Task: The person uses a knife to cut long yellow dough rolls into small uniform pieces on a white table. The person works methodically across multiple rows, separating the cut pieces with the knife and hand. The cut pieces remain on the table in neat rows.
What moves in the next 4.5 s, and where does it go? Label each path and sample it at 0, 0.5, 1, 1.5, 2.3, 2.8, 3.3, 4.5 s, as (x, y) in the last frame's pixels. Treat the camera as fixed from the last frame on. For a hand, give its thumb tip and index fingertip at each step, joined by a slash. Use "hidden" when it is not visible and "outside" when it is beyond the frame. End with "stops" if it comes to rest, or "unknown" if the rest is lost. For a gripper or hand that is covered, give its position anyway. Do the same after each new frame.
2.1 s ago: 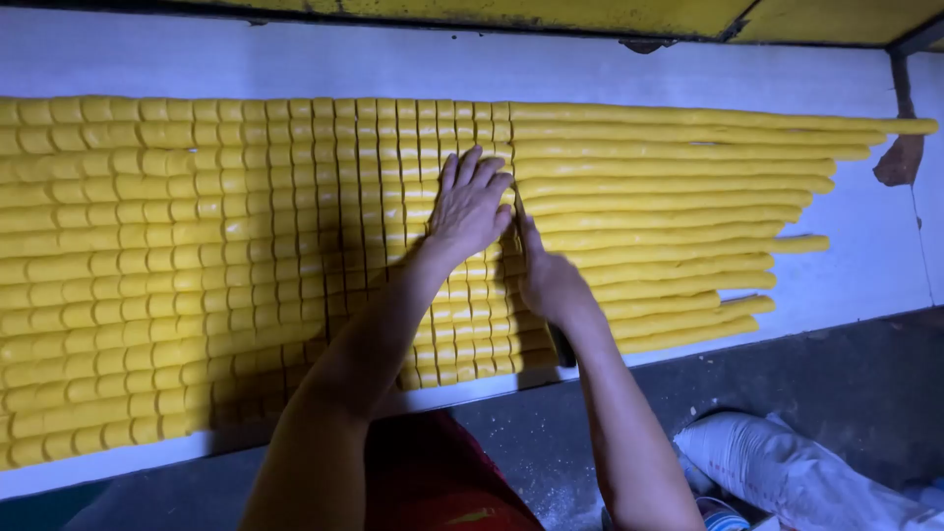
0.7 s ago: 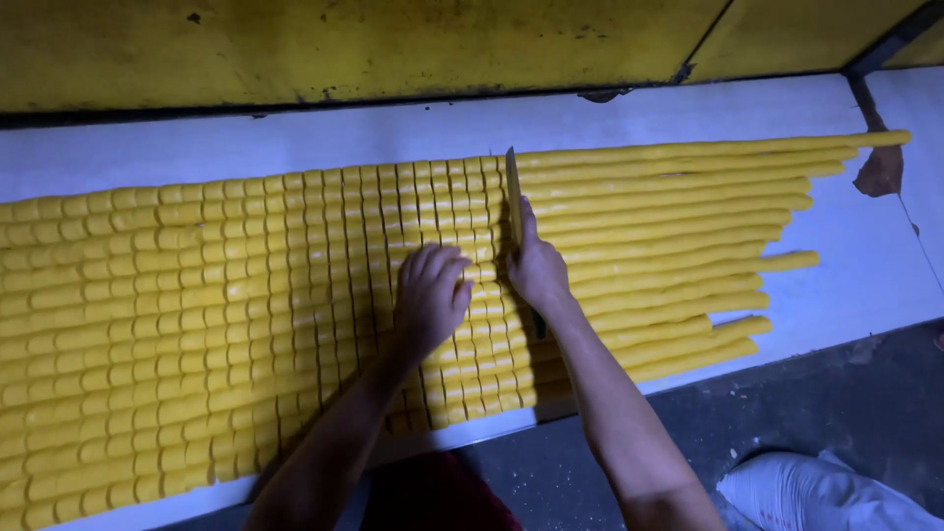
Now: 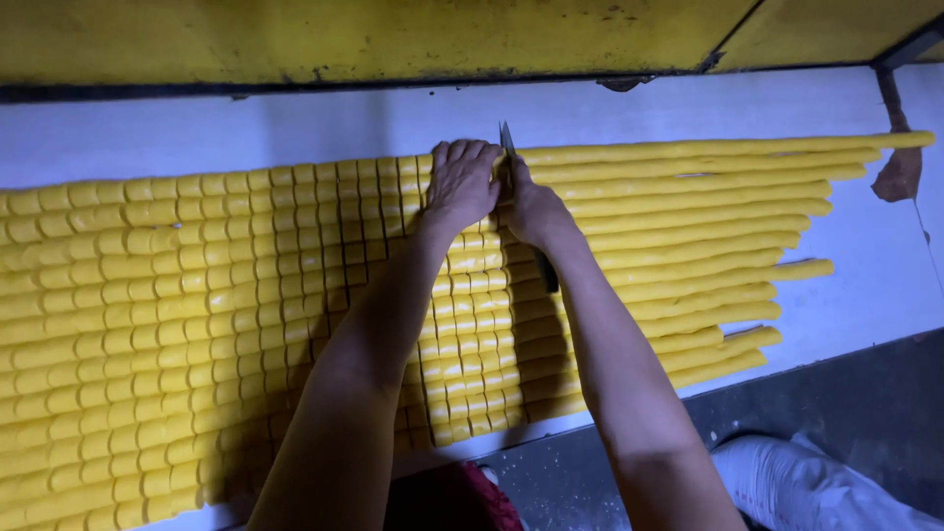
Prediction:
long kitchen knife with dark handle: (525, 208) (539, 301) (554, 400) outside (550, 240) (547, 231) (561, 281) (610, 529)
left hand: (498, 185)/(500, 153) (505, 260)/(511, 235) (525, 413)/(528, 376) (529, 421)/(526, 390) (540, 377)/(528, 330) (519, 179)/(519, 141) (516, 175)/(517, 148) (548, 408)/(548, 381)
right hand: (503, 215)/(513, 162) (529, 307)/(527, 249) (531, 420)/(539, 347) outside/(633, 492) (533, 251)/(549, 193) (532, 237)/(539, 183) (547, 292)/(547, 239) outside/(591, 462)

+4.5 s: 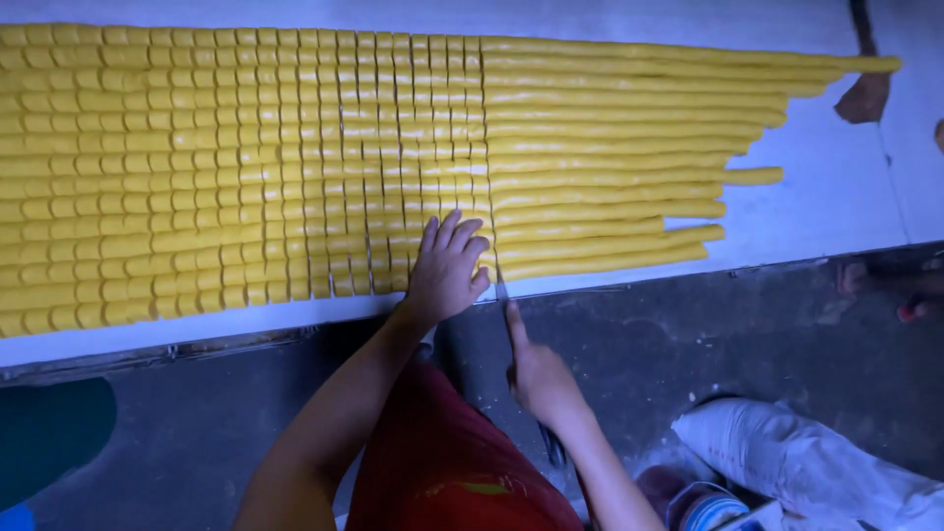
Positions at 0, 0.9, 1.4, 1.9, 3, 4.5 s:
long kitchen knife with dark handle: (524, 366) (507, 104) (503, 84) (512, 164) (552, 203) (536, 234)
left hand: (484, 273)/(484, 246) (481, 85)/(480, 62) (485, 71)/(490, 43) (491, 128)/(491, 107) (507, 263)/(504, 235) (506, 134)/(511, 113)
right hand: (515, 385)/(513, 308) (491, 115)/(508, 60) (489, 87)/(494, 43) (498, 164)/(503, 119) (541, 219)/(563, 158) (524, 244)/(528, 193)

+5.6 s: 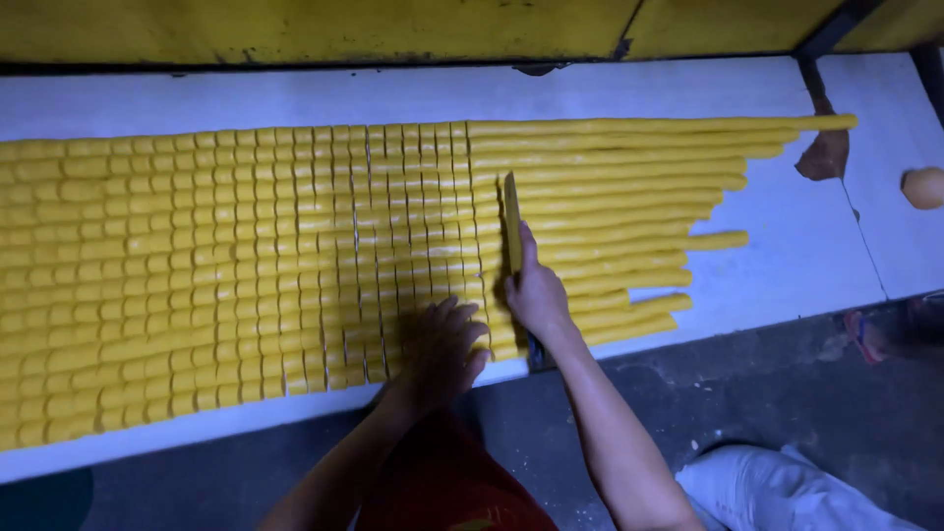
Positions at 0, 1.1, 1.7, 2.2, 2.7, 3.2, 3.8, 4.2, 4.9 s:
long kitchen knife with dark handle: (519, 268) (502, 232) (513, 342) (542, 455) (525, 227) (511, 186) (520, 235) (531, 328) (570, 428)
left hand: (486, 352)/(486, 329) (475, 150)/(476, 125) (480, 261)/(481, 245) (497, 354)/(496, 326) (473, 282)/(469, 264) (490, 149)/(493, 118) (488, 169)/(492, 149) (496, 212)/(498, 190) (509, 348)/(515, 320)
right hand: (512, 279)/(522, 224) (492, 237)/(495, 192) (507, 352)/(506, 292) (536, 469)/(529, 393) (515, 238)/(528, 184) (501, 195)/(509, 147) (511, 236)/(510, 194) (527, 344)/(524, 283) (567, 439)/(565, 377)

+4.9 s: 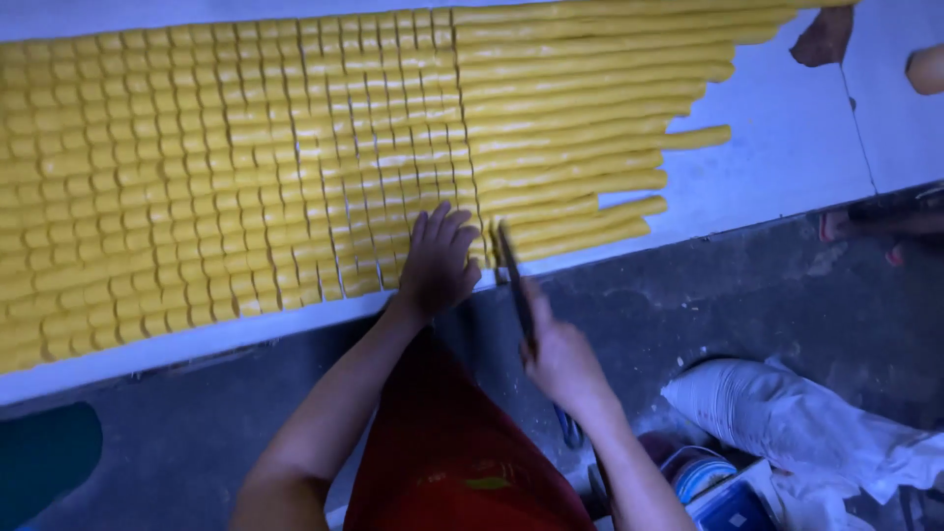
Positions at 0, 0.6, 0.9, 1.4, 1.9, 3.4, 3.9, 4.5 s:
long kitchen knife with dark handle: (531, 335) (479, 73) (484, 73) (491, 132) (509, 231) (498, 69) (511, 112) (526, 226)
left hand: (473, 263)/(477, 233) (445, 75)/(446, 41) (461, 41)/(462, 7) (457, 48)/(454, 14) (471, 144)/(472, 120) (479, 36)/(480, 2) (478, 40)/(477, 9) (486, 114)/(489, 80)
right hand: (527, 345)/(526, 284) (468, 86)/(479, 25) (471, 80)/(478, 28) (490, 139)/(481, 83) (503, 243)/(500, 188) (490, 90)/(500, 34) (500, 120)/(500, 69) (521, 240)/(517, 184)

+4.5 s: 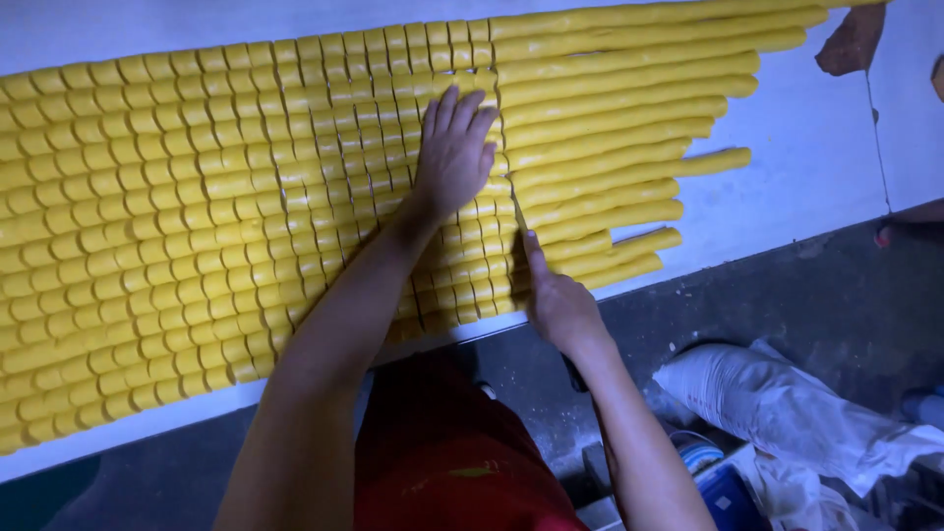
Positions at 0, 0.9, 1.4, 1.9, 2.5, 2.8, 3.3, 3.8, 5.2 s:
long kitchen knife with dark handle: (540, 288) (607, 283) (529, 101) (524, 75) (542, 159) (559, 268) (579, 352) (573, 176) (565, 178)
left hand: (492, 148)/(495, 113) (524, 309)/(519, 277) (487, 135)/(485, 107) (495, 61)/(501, 18) (507, 136)/(512, 105) (510, 139)/(514, 107) (534, 291)/(532, 264) (520, 170)/(509, 121) (531, 130)/(531, 103)
right hand: (536, 305)/(530, 239) (596, 303)/(624, 234) (519, 120)/(533, 48) (500, 88)/(511, 17) (533, 169)/(528, 105) (553, 293)/(547, 216) (573, 356)/(564, 295) (564, 192)/(580, 125) (558, 186)/(553, 124)

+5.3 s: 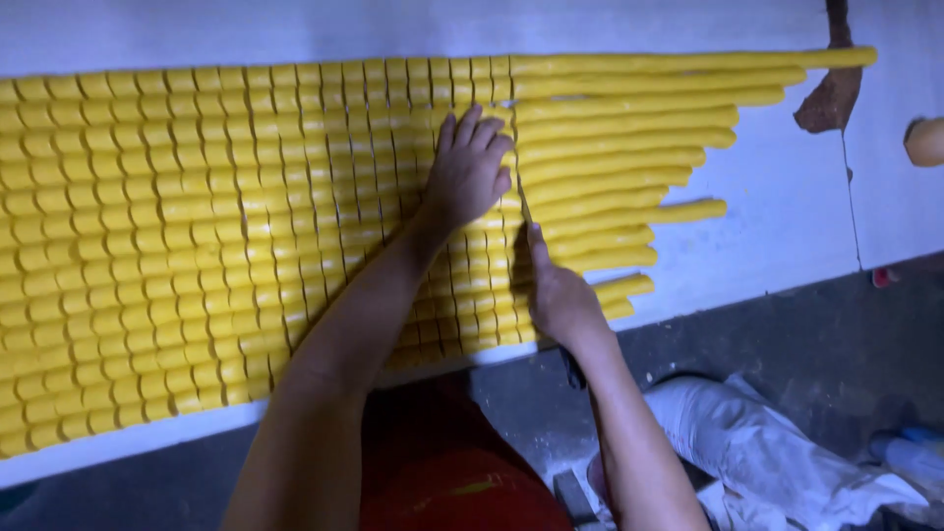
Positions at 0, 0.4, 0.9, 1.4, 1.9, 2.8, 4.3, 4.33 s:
long kitchen knife with dark handle: (546, 285) (551, 306) (609, 409) (547, 145) (548, 127) (568, 302) (570, 143) (567, 139)
left hand: (506, 172)/(508, 146) (523, 336)/(524, 305) (521, 333)/(516, 303) (481, 166)/(483, 144) (519, 93)/(526, 58) (525, 165)/(531, 139) (555, 311)/(555, 288) (549, 291)/(549, 268)
right hand: (539, 297)/(536, 230) (537, 316)/(541, 246) (603, 422)/(618, 356) (534, 164)/(554, 98) (531, 136)/(540, 70) (563, 322)/(558, 251) (562, 157)/(578, 96) (559, 157)/(576, 96)

